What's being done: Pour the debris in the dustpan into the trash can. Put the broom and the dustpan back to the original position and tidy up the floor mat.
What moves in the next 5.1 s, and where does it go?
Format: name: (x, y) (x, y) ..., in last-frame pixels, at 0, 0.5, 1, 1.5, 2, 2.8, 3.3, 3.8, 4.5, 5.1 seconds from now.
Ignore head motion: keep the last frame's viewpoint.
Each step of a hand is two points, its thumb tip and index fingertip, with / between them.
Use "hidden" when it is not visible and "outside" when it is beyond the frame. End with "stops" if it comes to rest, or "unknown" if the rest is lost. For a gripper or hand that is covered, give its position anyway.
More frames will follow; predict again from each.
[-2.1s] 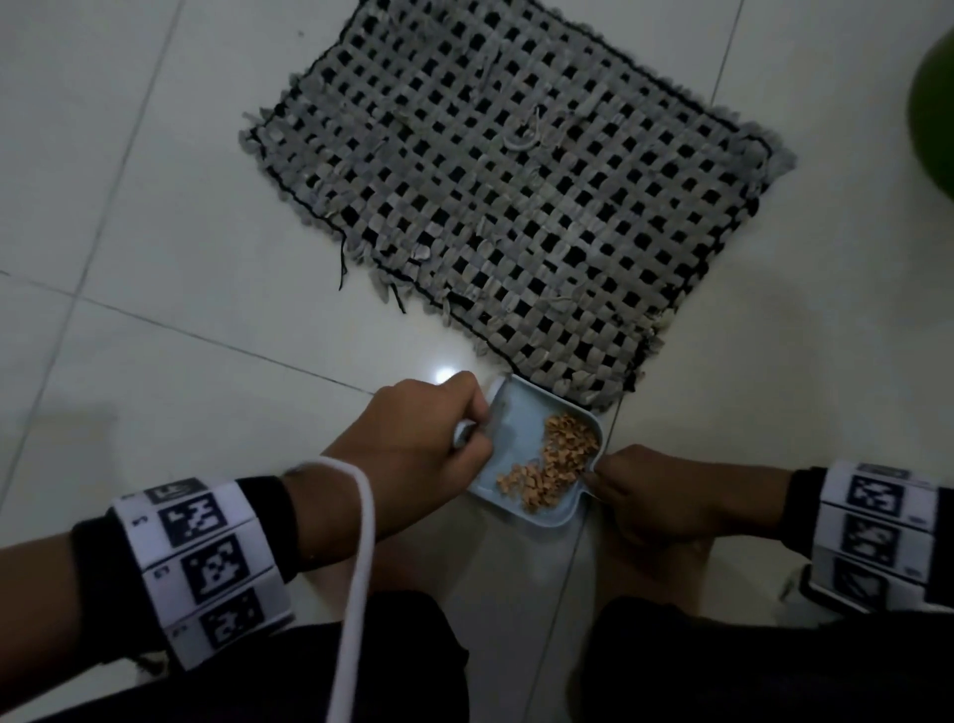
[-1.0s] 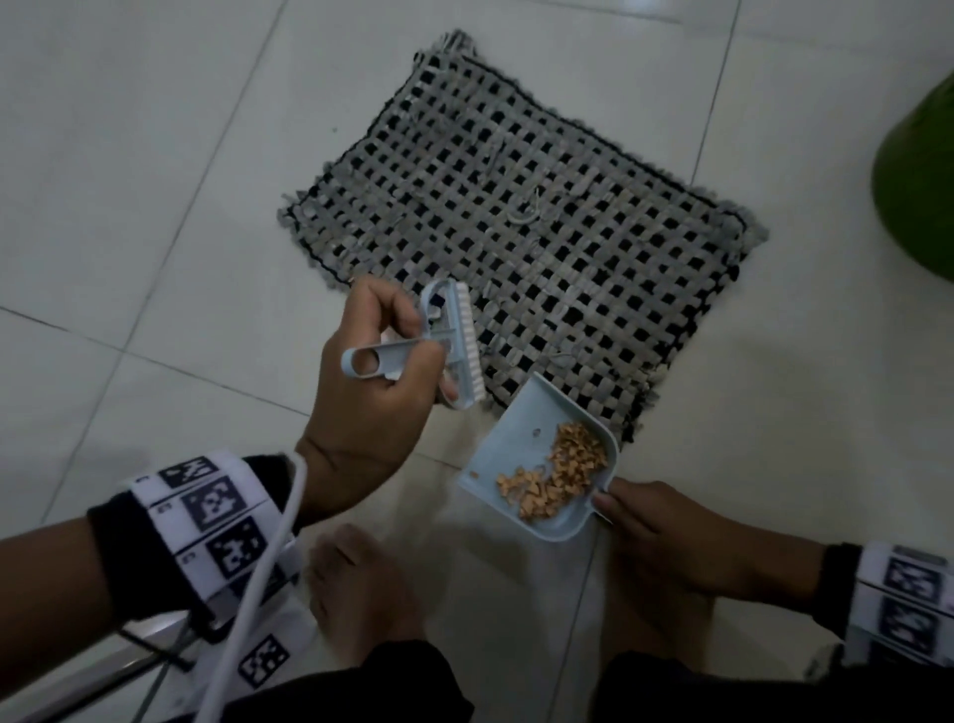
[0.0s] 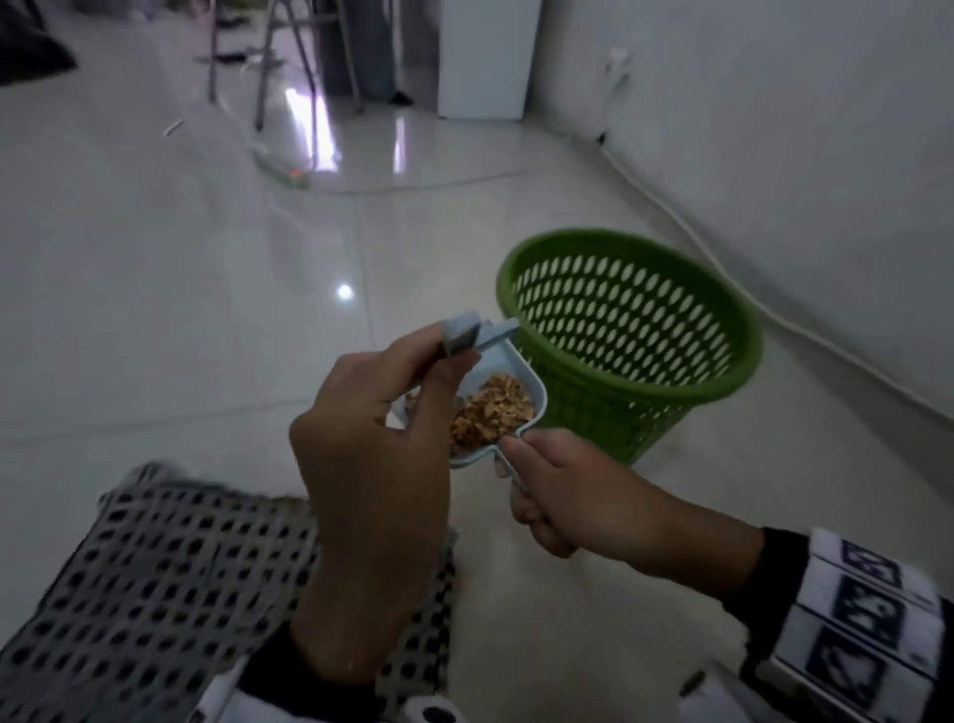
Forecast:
small light blue hand brush: (480, 337) (681, 206) (669, 304) (657, 320) (650, 275) (619, 310) (612, 326) (719, 523) (658, 576) (645, 584)
light blue dustpan: (484, 400) (667, 271) (660, 342) (651, 340) (636, 260) (615, 284) (608, 299) (710, 492) (674, 574) (659, 583)
pile of brown debris: (487, 413) (661, 285) hidden hidden hidden hidden hidden hidden hidden hidden
left hand: (457, 352)/(445, 317) (680, 205)/(677, 169) (655, 300)/(637, 301) (655, 317)/(641, 315) (643, 333)/(658, 306) (600, 309)/(544, 251) (599, 336)/(542, 241) (646, 487)/(608, 423) (613, 660)/(629, 641) (386, 614)/(399, 581)
right hand: (497, 433)/(504, 480) (682, 296)/(675, 327) (688, 359)/(682, 375) (656, 354)/(656, 377) (693, 245)/(652, 320) (619, 348)/(582, 358) (611, 373)/(583, 398) (715, 583)/(693, 585) (611, 572)/(598, 580) (537, 625)/(531, 615)

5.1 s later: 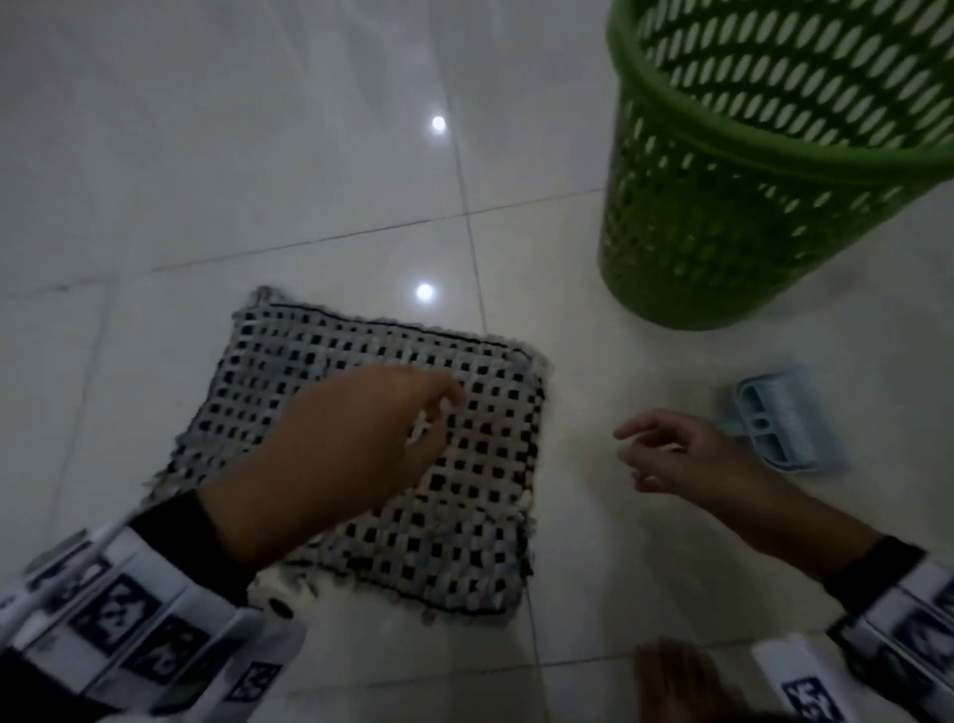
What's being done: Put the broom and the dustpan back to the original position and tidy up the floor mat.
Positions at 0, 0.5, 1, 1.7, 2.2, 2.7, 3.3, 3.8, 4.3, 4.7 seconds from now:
gray and black woven floor mat: (365, 455) (365, 455) (338, 435) (309, 422) (318, 423) (318, 423) (315, 431) (304, 361) (303, 329) (296, 341)
left hand: (455, 425)/(469, 397) (318, 495)/(329, 440) (349, 506)/(333, 440) (322, 430)/(290, 378) outside outside (313, 444)/(267, 407) (304, 381)/(253, 350) (301, 344)/(256, 317) (292, 357)/(243, 329)
right hand: (620, 451)/(615, 442) (404, 472)/(390, 419) (398, 497)/(370, 416) (388, 451)/(343, 393) (293, 366)/(255, 294) (273, 330)/(214, 251) (380, 427)/(353, 367) (383, 402)/(356, 333) (379, 365)/(356, 302) (372, 376)/(348, 314)

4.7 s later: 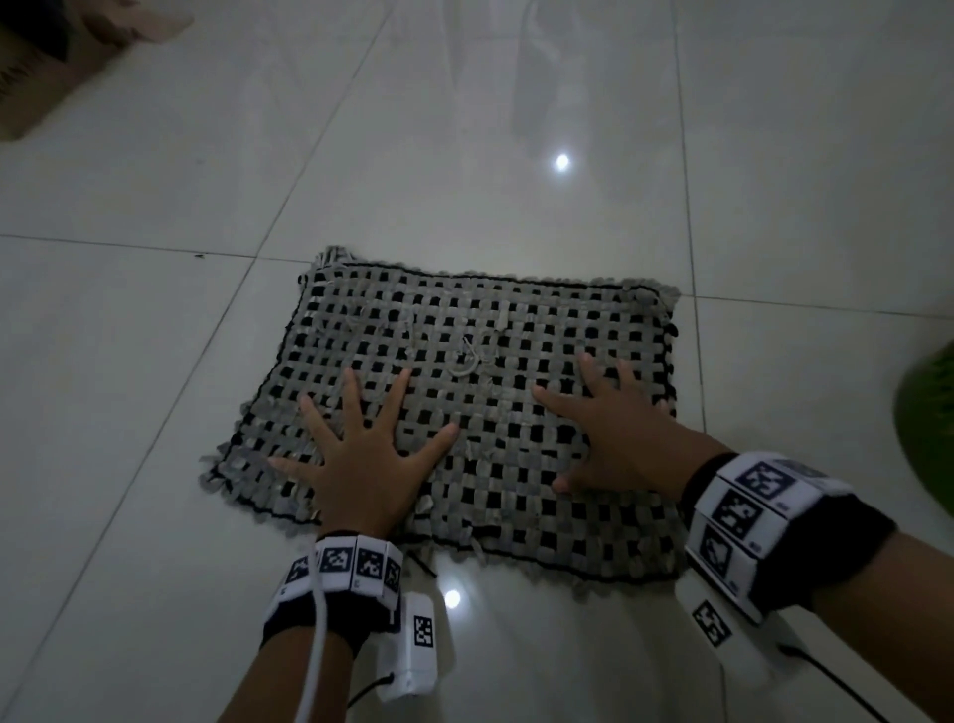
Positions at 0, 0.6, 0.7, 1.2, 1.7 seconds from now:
left hand: (455, 430)/(403, 371) (533, 439)/(501, 381) (533, 441)/(500, 382) (533, 441)/(498, 386) (525, 444)/(489, 390)
right hand: (552, 491)/(533, 391) (594, 332)/(591, 277) (600, 325)/(607, 274) (600, 331)/(614, 289) (614, 333)/(633, 289)

